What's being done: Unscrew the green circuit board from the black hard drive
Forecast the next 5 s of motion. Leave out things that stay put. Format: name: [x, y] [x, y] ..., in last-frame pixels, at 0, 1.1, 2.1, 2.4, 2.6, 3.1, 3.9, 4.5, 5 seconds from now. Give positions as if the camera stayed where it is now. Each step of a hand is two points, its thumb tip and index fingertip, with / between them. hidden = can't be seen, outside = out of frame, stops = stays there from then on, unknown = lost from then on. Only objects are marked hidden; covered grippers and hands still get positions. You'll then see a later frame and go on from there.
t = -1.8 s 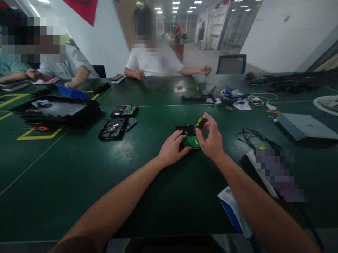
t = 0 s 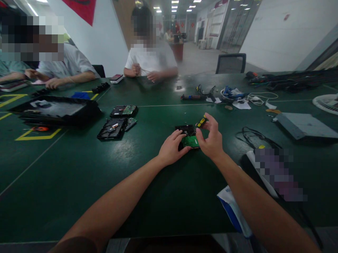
right hand: [198, 130]/[206, 114] [197, 130]/[208, 113] [198, 130]/[207, 112] [197, 130]/[206, 113] [199, 129]/[207, 112] [198, 129]/[206, 113] [198, 129]/[205, 113] [202, 126]/[204, 113] [204, 122]/[201, 118]

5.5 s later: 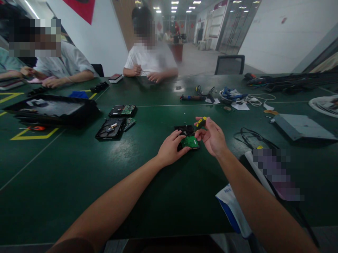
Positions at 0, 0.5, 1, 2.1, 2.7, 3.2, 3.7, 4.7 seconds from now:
right hand: [208, 118]/[198, 118] [207, 118]/[196, 119] [210, 118]/[200, 122] [206, 121]/[199, 123] [207, 120]/[199, 123] [206, 121]/[199, 122] [208, 120]/[202, 124] [206, 121]/[199, 121]

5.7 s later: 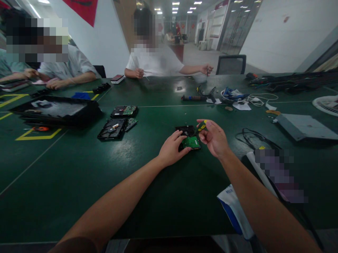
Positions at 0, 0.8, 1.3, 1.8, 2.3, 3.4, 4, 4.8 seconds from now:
right hand: [206, 121]/[200, 121] [206, 122]/[203, 125] [206, 122]/[199, 122] [208, 121]/[201, 119] [206, 122]/[205, 125] stops

